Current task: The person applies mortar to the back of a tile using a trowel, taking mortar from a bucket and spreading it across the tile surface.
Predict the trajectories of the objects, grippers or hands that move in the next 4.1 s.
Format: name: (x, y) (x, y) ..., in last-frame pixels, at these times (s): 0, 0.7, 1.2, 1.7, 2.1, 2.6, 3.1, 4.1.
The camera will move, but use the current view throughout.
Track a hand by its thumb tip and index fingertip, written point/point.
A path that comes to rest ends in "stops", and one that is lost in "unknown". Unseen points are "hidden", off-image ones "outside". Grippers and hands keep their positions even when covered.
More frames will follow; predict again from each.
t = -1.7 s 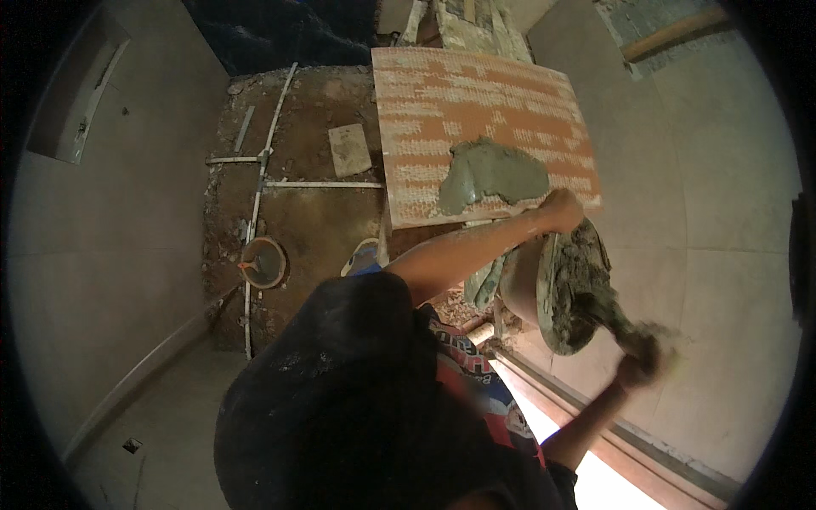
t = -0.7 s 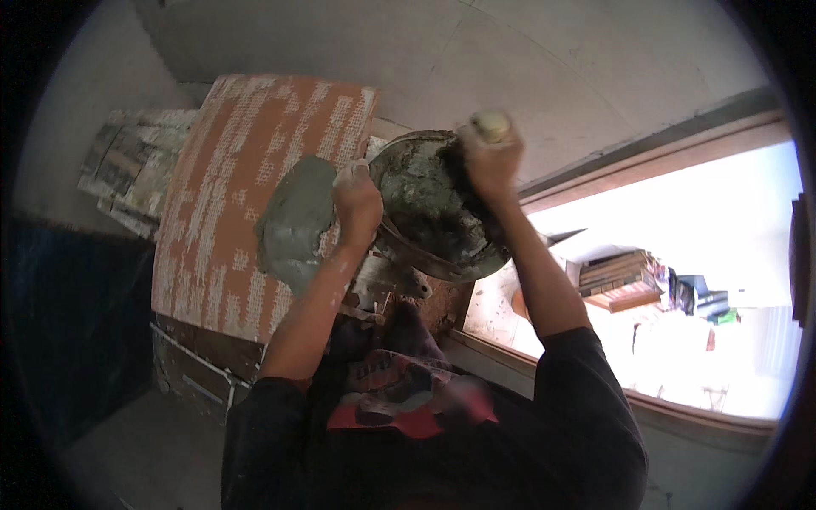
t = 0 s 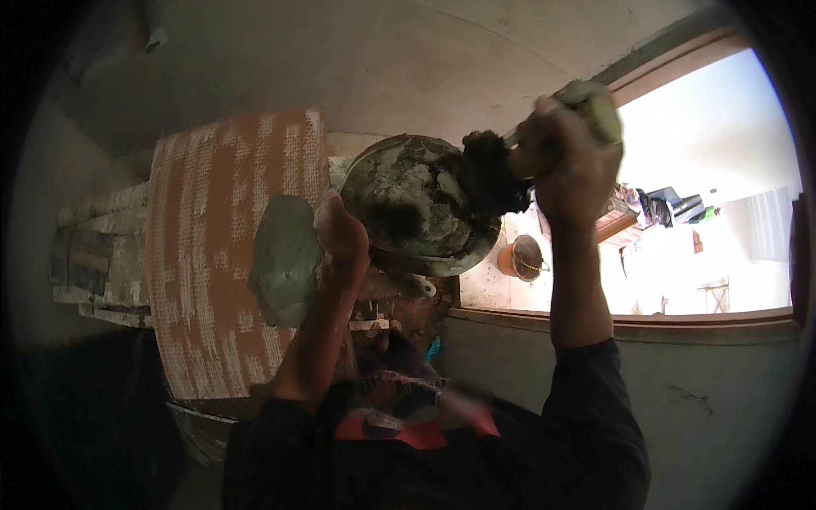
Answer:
wooden-handled trowel: (520, 161) (461, 177) stops
small water bucket: (365, 422) (365, 422) (365, 422) (359, 420) (352, 422) (369, 418) (469, 368) (557, 262)
left hand: (333, 194)/(339, 203) (321, 193)/(331, 195) (376, 350)/(370, 343) (325, 391)/(320, 384) (325, 390)/(319, 383) (363, 415)/(354, 408) (482, 422)/(479, 405) (715, 260)/(688, 280)
right hand: (525, 113)/(532, 116) (560, 290)/(553, 281) (448, 403)/(445, 401) (359, 427)/(358, 430) (345, 404)/(343, 410) (386, 419)/(382, 421) (507, 382)/(505, 381) (653, 269)/(637, 252)

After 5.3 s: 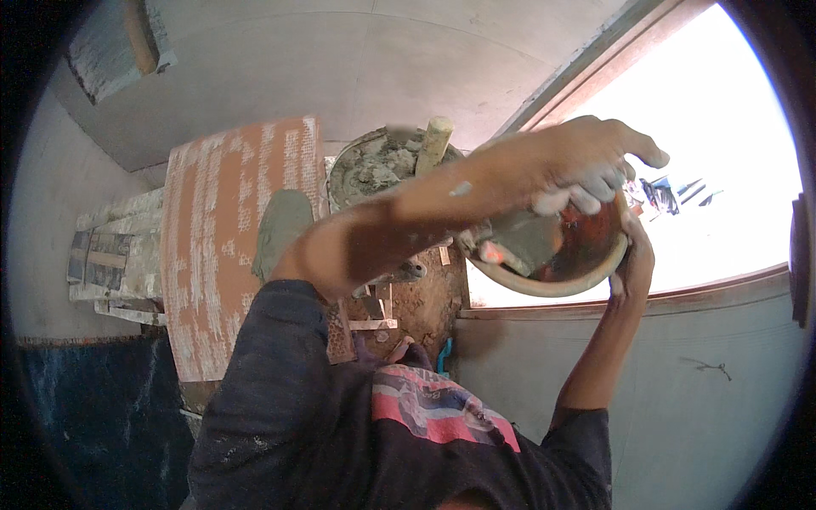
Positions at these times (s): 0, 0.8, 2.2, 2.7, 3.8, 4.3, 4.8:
small water bucket: (542, 227) (450, 370) (414, 407) stops
blue suction-cup tile lifter: (444, 356) (444, 356) (444, 356) (449, 362) (450, 374) (467, 451) outside
left hand: (655, 156)/(646, 181) (515, 420)/(502, 396) (421, 365)/(413, 355) (341, 403)/(328, 373) (380, 392)/(370, 371) (475, 445)/(465, 448) outside
right hand: (629, 215)/(614, 201) (518, 390)/(505, 382) (441, 371)/(441, 368) (447, 383)/(453, 383) (451, 383)/(453, 383) (447, 459)/(460, 468) outside

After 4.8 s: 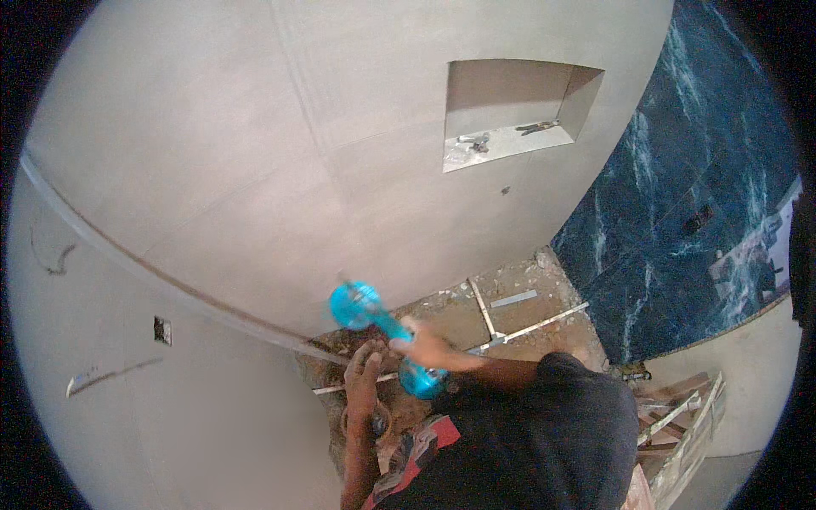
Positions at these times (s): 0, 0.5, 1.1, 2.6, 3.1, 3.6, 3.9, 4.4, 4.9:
blue suction-cup tile lifter: (388, 331) (519, 147) (526, 131) hidden hidden hidden (686, 415) stops
left hand: (375, 358)/(372, 348) (369, 371)/(367, 369) (362, 400)/(363, 402) (371, 490)/(372, 487) outside outside outside outside outside
right hand: (396, 347)/(401, 339) (525, 140)/(526, 149) (522, 119)/(521, 125) (401, 390)/(399, 390) outside unknown

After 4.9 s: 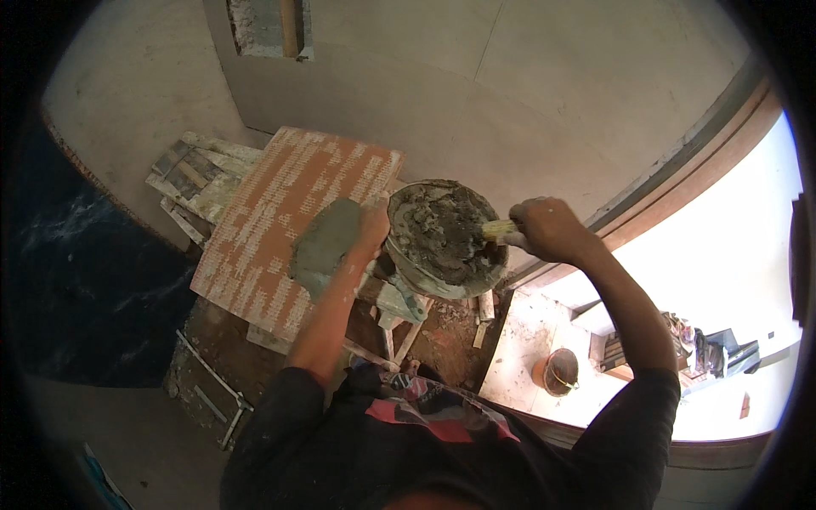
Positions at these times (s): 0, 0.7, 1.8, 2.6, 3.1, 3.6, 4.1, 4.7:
wooden-handled trowel: (485, 233) (474, 257) (487, 186) (465, 206) (471, 205) (464, 183) (500, 228) (506, 240)
left hand: (383, 195)/(380, 202) (391, 194)/(392, 202) (386, 196)/(389, 211) (395, 201)/(391, 213) (394, 198)/(392, 204) (400, 199)/(400, 212) (388, 199)/(391, 206) (395, 197)/(400, 206)
right hand: (510, 241)/(525, 225) (494, 257)/(494, 272) (534, 200)/(529, 193) (483, 198)/(487, 198) (495, 198)/(487, 194) (497, 180)/(488, 170) (525, 240)/(530, 226) (520, 253)/(538, 250)

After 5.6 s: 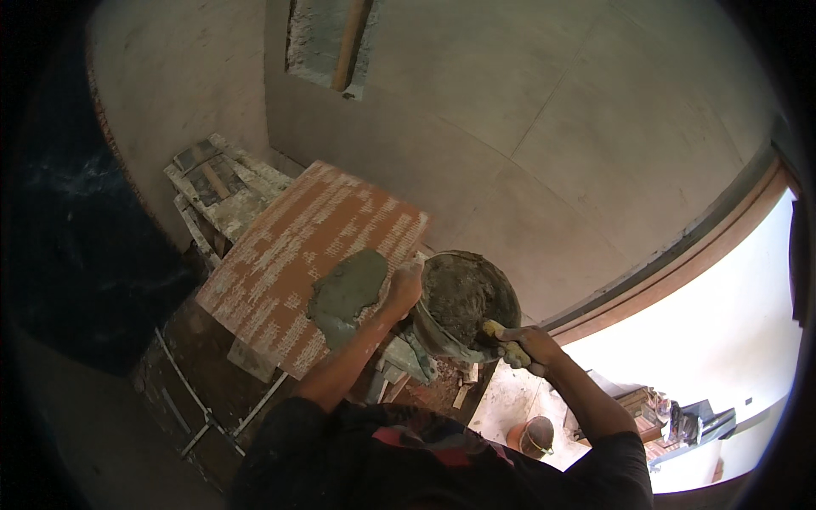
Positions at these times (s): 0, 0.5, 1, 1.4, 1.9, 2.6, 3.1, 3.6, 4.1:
wooden-handled trowel: (487, 329) (520, 319) (514, 311) (518, 292) (507, 328) (479, 332) (505, 330) (516, 321) (489, 323)
right hand: (504, 332)/(498, 341) (542, 343)/(544, 319) (537, 320)/(538, 311) (540, 297)/(542, 290) (513, 339)/(527, 339) (499, 323)/(487, 335) (542, 325)/(520, 335) (547, 336)/(548, 330) (507, 338)/(507, 322)

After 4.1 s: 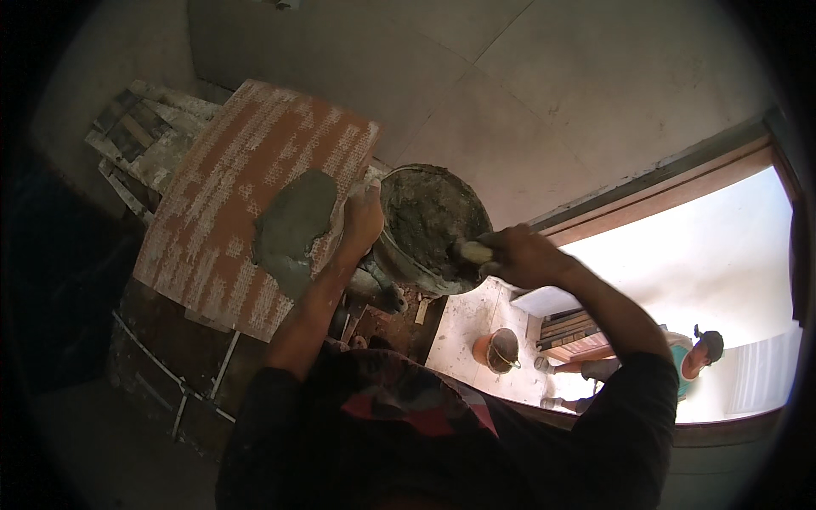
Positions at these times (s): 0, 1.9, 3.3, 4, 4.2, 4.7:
wooden-handled trowel: (467, 250) (470, 264) (270, 252) (302, 243) (322, 239) (337, 316)
left hand: (379, 185)/(373, 188) (358, 184)/(364, 188) (206, 308)/(215, 306) (216, 306)/(222, 301) (216, 307)/(225, 303) (214, 305)/(229, 311)
right hand: (489, 267)/(487, 248) (493, 282)/(479, 277) (317, 275)/(310, 237) (351, 288)/(349, 255) (355, 311)/(355, 290) (359, 338)/(358, 349)

